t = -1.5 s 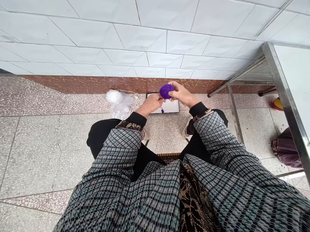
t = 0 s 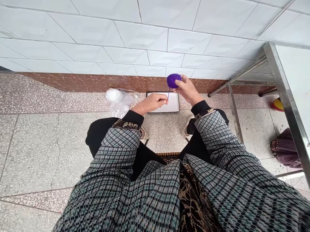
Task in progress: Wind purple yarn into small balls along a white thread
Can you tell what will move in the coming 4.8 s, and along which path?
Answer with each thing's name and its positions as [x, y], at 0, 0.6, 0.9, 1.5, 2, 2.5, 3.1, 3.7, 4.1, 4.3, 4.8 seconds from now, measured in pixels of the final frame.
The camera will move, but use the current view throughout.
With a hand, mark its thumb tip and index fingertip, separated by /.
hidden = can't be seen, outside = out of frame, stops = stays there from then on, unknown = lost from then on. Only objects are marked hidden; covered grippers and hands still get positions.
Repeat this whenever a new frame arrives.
large purple yarn ball: [174, 81] [174, 82] [172, 98] hidden hidden hidden hidden [174, 90] [175, 92] [173, 96] [170, 95]
small purple yarn bundle: hidden hidden hidden [161, 96] [162, 92] [160, 89] [157, 92] [161, 94] [162, 94] [160, 92] [159, 91]
left hand: [165, 102]/[165, 105] [163, 98]/[165, 102] [166, 105]/[164, 108] [163, 96]/[165, 90] [163, 94]/[165, 90] [157, 91]/[154, 88] [157, 93]/[160, 90] [161, 93]/[161, 90] [162, 96]/[160, 92] [159, 95]/[158, 91] [155, 94]/[156, 91]
right hand: [172, 79]/[175, 77] [171, 86]/[169, 81] [170, 102]/[170, 94] [172, 98]/[164, 92] [172, 96]/[164, 90] [176, 88]/[168, 85] [174, 88]/[168, 85] [172, 79]/[169, 84] [168, 83]/[169, 86] [167, 91]/[167, 89] [167, 98]/[166, 93]

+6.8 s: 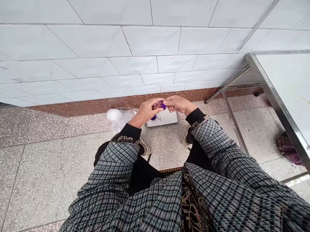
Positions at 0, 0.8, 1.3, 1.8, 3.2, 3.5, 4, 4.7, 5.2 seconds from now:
small purple yarn bundle: [162, 105] [159, 103] [164, 101] [160, 107] [161, 112] [162, 101] [161, 113] [161, 114] [165, 108]
left hand: [162, 109]/[164, 100] [160, 104]/[158, 106] [164, 109]/[165, 112] [157, 104]/[159, 106] [159, 108]/[160, 110] [162, 109]/[163, 112] [156, 105]/[159, 109] [158, 107]/[160, 110] [162, 112]/[163, 115]
right hand: [158, 103]/[165, 105] [158, 105]/[161, 103] [162, 100]/[166, 101] [157, 106]/[161, 107] [164, 114]/[163, 112] [160, 102]/[164, 101] [162, 113]/[162, 111] [163, 114]/[162, 112] [166, 108]/[165, 108]

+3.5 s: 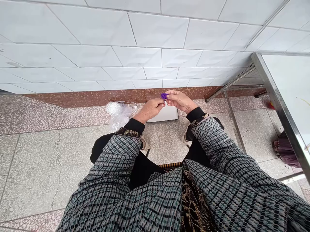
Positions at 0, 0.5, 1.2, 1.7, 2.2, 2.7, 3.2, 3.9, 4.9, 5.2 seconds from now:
small purple yarn bundle: [164, 97] [162, 108] [162, 109] [166, 103] [164, 97] [162, 108] [161, 94] [163, 99] [163, 102] [164, 98]
left hand: [163, 105]/[164, 108] [158, 100]/[160, 104] [159, 102]/[161, 105] [163, 107]/[164, 111] [164, 106]/[164, 109] [160, 102]/[161, 103] [160, 96]/[161, 97] [160, 100]/[159, 102] [160, 102]/[161, 105] [163, 107]/[164, 110]
right hand: [162, 97]/[165, 96] [163, 109]/[163, 106] [164, 110]/[163, 107] [167, 104]/[167, 104] [162, 97]/[166, 96] [163, 109]/[163, 106] [160, 96]/[165, 95] [161, 101]/[164, 98] [162, 105]/[162, 103] [164, 99]/[165, 98]

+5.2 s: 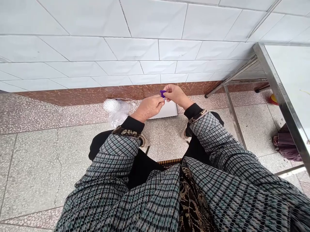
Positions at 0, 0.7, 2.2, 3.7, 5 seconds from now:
small purple yarn bundle: [163, 93] [165, 94] [167, 97] [163, 97] [162, 107]
left hand: [162, 103]/[163, 106] [164, 105]/[165, 108] [167, 112]/[167, 115] [164, 105]/[165, 108] [159, 102]/[160, 104]
right hand: [163, 95]/[163, 93] [163, 95]/[167, 92] [166, 99]/[164, 97] [162, 97]/[165, 97] [164, 109]/[164, 104]

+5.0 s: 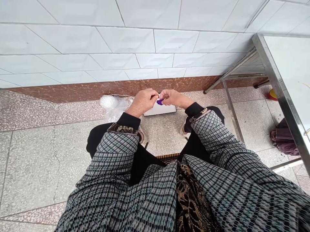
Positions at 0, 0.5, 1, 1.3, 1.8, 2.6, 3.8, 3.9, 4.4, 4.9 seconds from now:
small purple yarn bundle: [160, 102] [164, 94] [160, 97] [164, 91] [159, 97] [161, 99] [165, 88] [165, 91] [164, 87] [162, 98]
left hand: [156, 96]/[158, 99] [164, 105]/[166, 109] [156, 96]/[159, 98] [164, 107]/[165, 111] [157, 96]/[158, 100] [155, 95]/[158, 97] [161, 97]/[164, 101] [163, 100]/[165, 103] [163, 100]/[165, 104] [156, 93]/[158, 96]
right hand: [162, 105]/[161, 99] [165, 98]/[163, 95] [160, 100]/[160, 96] [163, 94]/[165, 91] [159, 100]/[160, 96] [162, 104]/[161, 100] [161, 89]/[165, 88] [163, 91]/[166, 90] [161, 89]/[165, 87] [160, 100]/[161, 97]

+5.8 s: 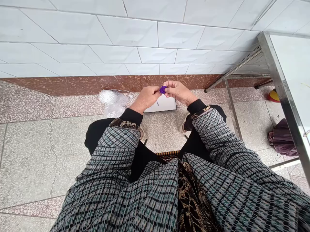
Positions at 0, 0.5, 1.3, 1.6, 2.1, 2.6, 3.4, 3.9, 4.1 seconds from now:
small purple yarn bundle: [163, 90] [163, 97] [162, 96] [166, 85] [162, 91] [164, 94] [166, 91] [165, 83] [166, 87]
left hand: [159, 92]/[160, 97] [158, 91]/[159, 94] [156, 90]/[158, 94] [167, 103]/[167, 107] [158, 92]/[159, 96] [160, 92]/[162, 96] [163, 99]/[164, 102] [163, 96]/[164, 100] [165, 100]/[166, 104]
right hand: [161, 92]/[164, 88] [162, 101]/[162, 97] [161, 97]/[162, 93] [164, 86]/[167, 85] [160, 92]/[164, 90] [165, 96]/[165, 92] [166, 93]/[166, 91] [160, 86]/[167, 82] [165, 89]/[167, 85]

